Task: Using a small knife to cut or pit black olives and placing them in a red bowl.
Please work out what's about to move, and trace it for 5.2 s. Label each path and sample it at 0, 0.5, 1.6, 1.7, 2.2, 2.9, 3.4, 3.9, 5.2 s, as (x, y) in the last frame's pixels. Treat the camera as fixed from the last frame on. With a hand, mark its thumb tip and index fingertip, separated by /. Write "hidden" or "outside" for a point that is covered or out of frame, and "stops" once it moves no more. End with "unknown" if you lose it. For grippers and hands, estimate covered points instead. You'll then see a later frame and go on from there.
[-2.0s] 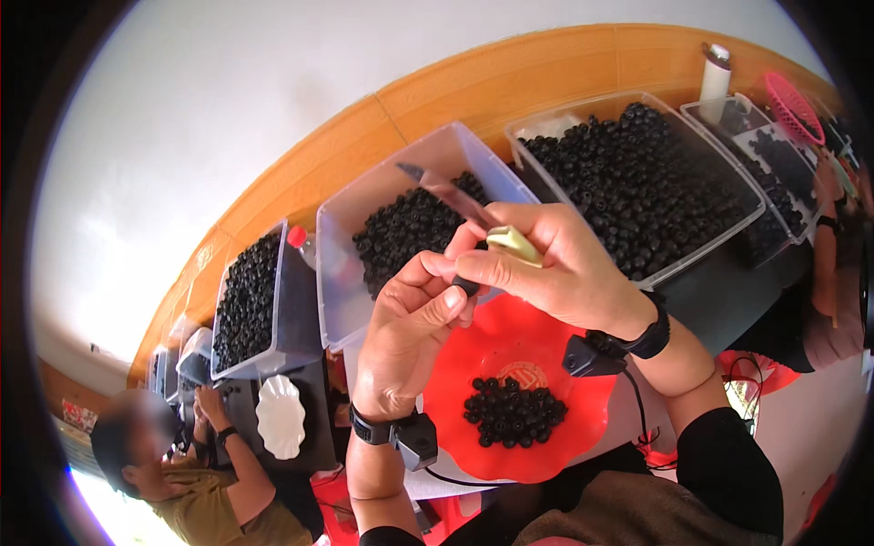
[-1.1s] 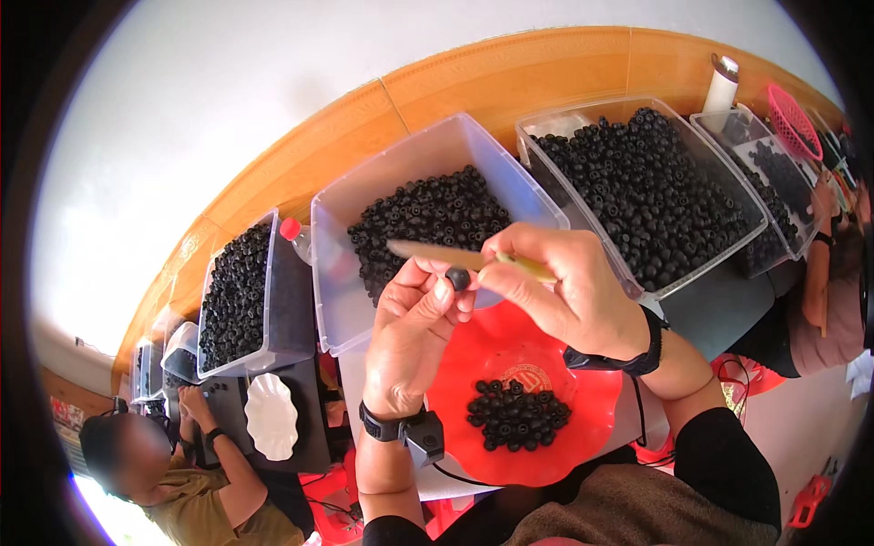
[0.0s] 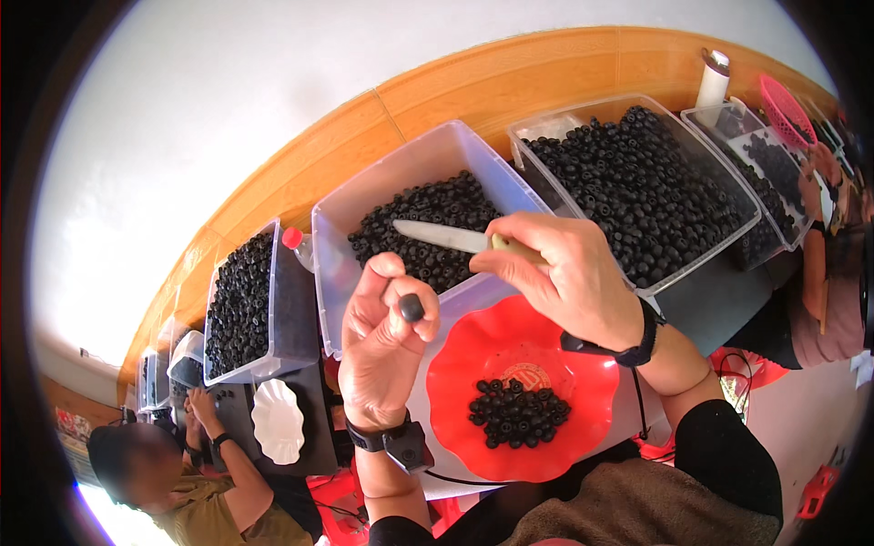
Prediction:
small knife with pale green handle: (471, 242) (453, 298) (479, 259) (501, 229) (512, 220) (517, 195) (458, 234) (472, 226) (451, 284)
black olive: (411, 307) (426, 282) (490, 321) (484, 303) hidden hidden hidden hidden hidden
left hand: (400, 308)/(401, 267) (418, 306)/(406, 245) (477, 319)/(465, 255) (459, 308)/(450, 256) (264, 497)/(233, 458) (252, 359)/(257, 344) (508, 390)/(517, 374) (513, 388)/(530, 373) (410, 285)/(407, 267)
right hand: (480, 268)/(501, 251) (467, 321)/(491, 293) (483, 302)/(477, 311) (483, 277)/(475, 288) (478, 255)/(469, 266) (493, 249)/(501, 277) (475, 277)/(505, 292) (472, 269)/(478, 283) (464, 301)/(502, 291)

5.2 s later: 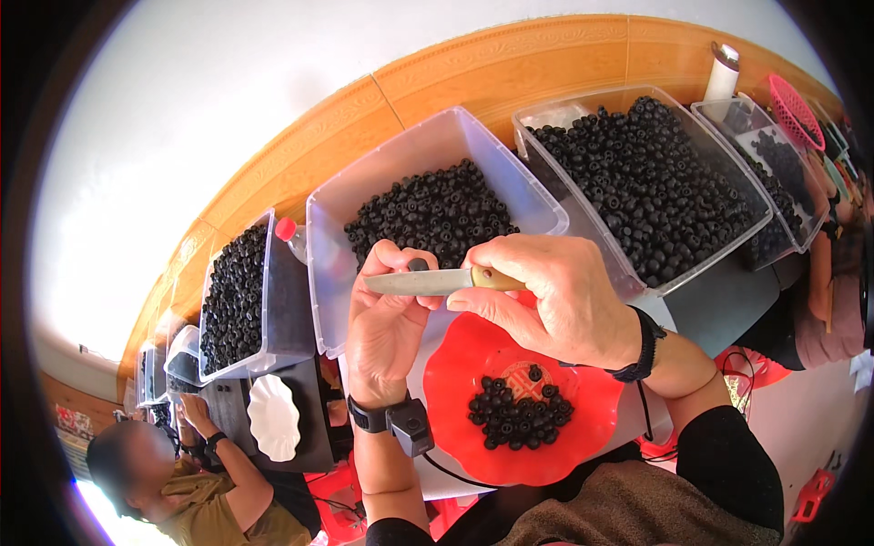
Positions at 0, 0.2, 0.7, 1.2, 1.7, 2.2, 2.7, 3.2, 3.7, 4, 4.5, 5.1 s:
small knife with pale green handle: (451, 281) (454, 263) (460, 260) (460, 259) (509, 221) (479, 205) (495, 193) (456, 228) (452, 287) (450, 282) (449, 289) (462, 242)
black olive: (418, 266) (410, 277) (409, 271) (433, 281) (446, 285) hidden hidden hidden hidden hidden hidden hidden
black olive: hidden hidden hidden hidden hidden hidden hidden (457, 294) (424, 272) (419, 272) (424, 273) (401, 299)
left hand: (406, 281)/(403, 261) (395, 280)/(390, 248) (395, 277)/(385, 226) (424, 287)/(402, 229) (429, 286)/(414, 248) (531, 376)/(537, 360) (540, 383)/(545, 367) (457, 306)/(462, 279) (409, 293)/(410, 266) (410, 289)/(407, 268) (414, 289)/(410, 273) (398, 308)/(384, 274)
right hand: (464, 299)/(505, 288) (466, 273)/(503, 266) (464, 286)/(488, 267) (468, 290)/(487, 261) (485, 267)/(486, 281) (477, 270)/(476, 272) (489, 262)/(492, 266) (483, 255)/(480, 256) (471, 308)/(485, 278) (473, 306)/(486, 275) (467, 311)/(487, 284) (479, 258)/(497, 240)

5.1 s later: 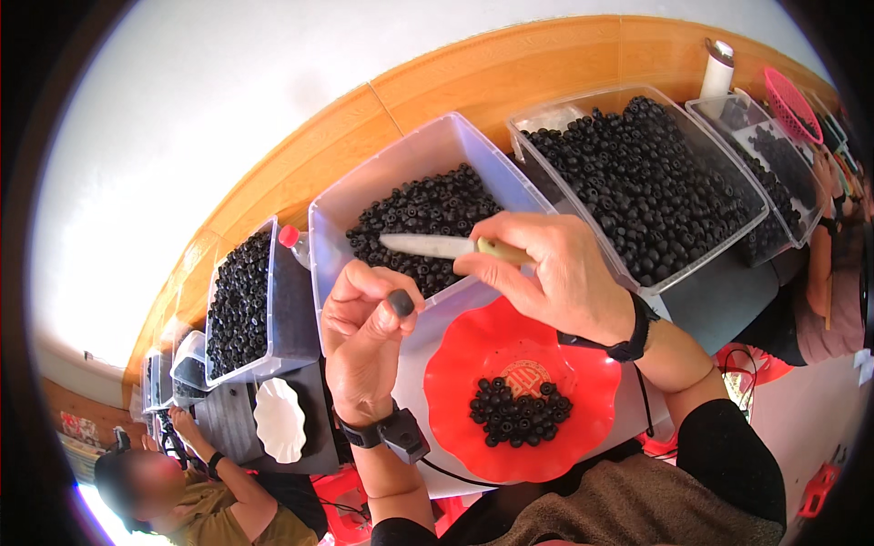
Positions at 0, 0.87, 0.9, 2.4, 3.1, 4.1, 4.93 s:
small knife with pale green handle: (457, 247) (462, 315) (464, 314) (462, 234) (494, 265) (552, 182) (557, 222)
black olive: (400, 303) (456, 294) (457, 295) (410, 322) hidden hidden hidden
left hand: (396, 312)/(383, 279) (442, 306)/(459, 284) (442, 303)/(461, 284) (394, 319)/(426, 314) (479, 324)/(499, 308) (400, 287)/(373, 246) (542, 383)/(542, 370)
right hand: (474, 262)/(491, 244) (468, 310)/(453, 284) (467, 313)/(452, 284) (469, 261)/(494, 250) (477, 320)/(477, 328) (509, 231)/(509, 261) (516, 289)/(502, 308)

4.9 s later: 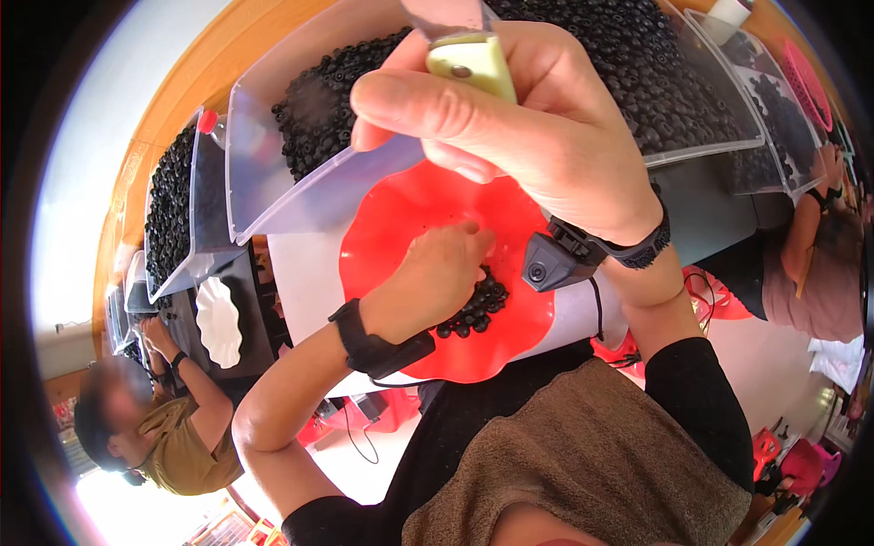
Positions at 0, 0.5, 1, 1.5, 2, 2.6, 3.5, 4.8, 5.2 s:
small knife with pale green handle: (455, 25) (406, 74) (337, 209) (334, 212) (334, 222) (334, 210) (337, 142) (410, 127) (370, 262)
black olive: hidden (361, 180) (309, 188) (307, 198) (306, 215) (308, 243) (322, 230) hidden hidden
left hand: (477, 266)/(478, 251) (355, 196)/(362, 164) (284, 202)/(306, 178) (285, 220)/(303, 188) (290, 237)/(294, 217) (293, 253)/(295, 213) (292, 228)/(283, 195) (430, 265)/(435, 250) (368, 267)/(342, 200)
right hand: (376, 114)/(373, 150) (391, 84)/(384, 111) (363, 228)/(367, 184) (350, 229)/(384, 198) (358, 237)/(365, 197) (350, 232)/(362, 193) (356, 211)/(371, 201) (371, 179)/(392, 182) (382, 275)/(363, 243)

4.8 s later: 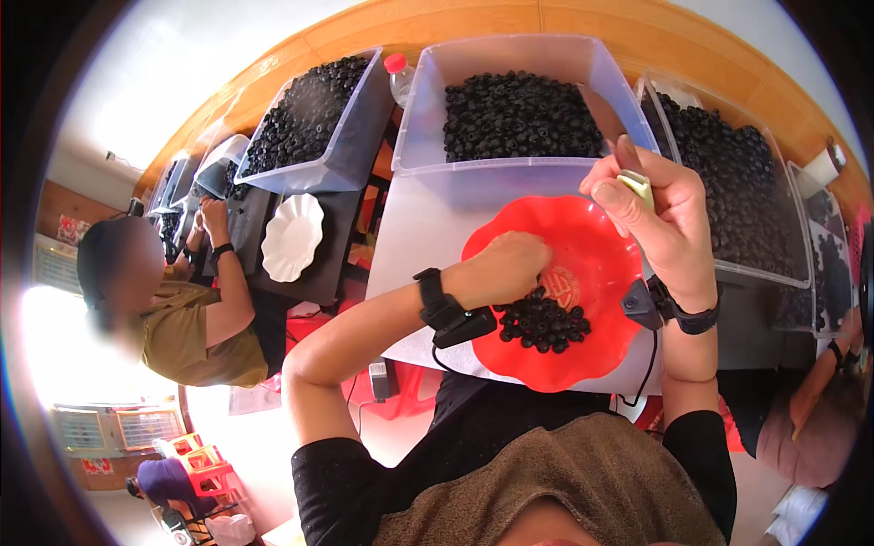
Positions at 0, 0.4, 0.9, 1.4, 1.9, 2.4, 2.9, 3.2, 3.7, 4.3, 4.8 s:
small knife with pale green handle: (631, 171) (540, 243) (514, 275) (533, 215) (515, 241) (512, 242) (509, 241) (515, 225) (507, 240) (512, 226) (598, 146)
black olive: hidden (523, 243) (518, 246) (488, 235) (484, 230) (493, 228) (470, 228) (480, 241) (479, 228) (507, 243) hidden
left hand: (528, 280)/(538, 270) (521, 249)/(517, 190) (518, 250)/(522, 217) (477, 238)/(490, 218) (473, 234)/(471, 228) (481, 234)/(475, 227) (461, 237)/(453, 225) (466, 242)/(460, 232) (468, 240)/(462, 224) (499, 243)/(492, 217) (548, 183)/(514, 120)
right hand: (594, 187)/(597, 196) (548, 255)/(537, 227) (531, 272)/(525, 235) (548, 246)/(568, 211) (529, 272)/(548, 227) (533, 260)/(549, 225) (524, 262)/(542, 231) (524, 252)/(543, 221) (521, 267)/(541, 236) (521, 256)/(533, 229) (583, 195)/(572, 195)

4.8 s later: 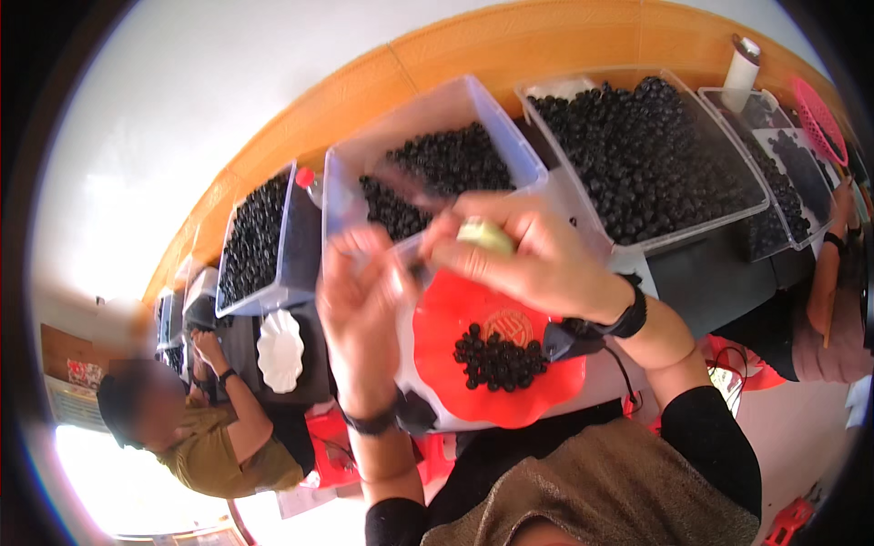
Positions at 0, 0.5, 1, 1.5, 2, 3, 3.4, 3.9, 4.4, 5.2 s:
small knife with pale green handle: (445, 212) (447, 192) (428, 281) (432, 348) (432, 362) (418, 323) (418, 331) (424, 263) (419, 304) (439, 185)
black olive: hidden hidden (437, 317) (434, 329) (432, 324) (394, 323) (404, 327) (388, 336) hidden hidden
left hand: (413, 267)/(379, 216) (478, 326)/(472, 315) (435, 319)/(438, 285) (427, 334)/(424, 290) (416, 329)/(433, 299) (391, 335)/(386, 323) (392, 335)/(393, 326) (383, 344)/(379, 329) (437, 332)/(431, 293) (469, 331)/(468, 314)
right hand: (445, 265)/(441, 265) (447, 255)/(442, 236) (443, 302)/(434, 281) (448, 343)/(425, 326) (439, 332)/(429, 319) (440, 341)/(444, 303) (435, 346)/(446, 310) (435, 286)/(449, 261) (438, 337)/(439, 328) (439, 229)/(460, 245)

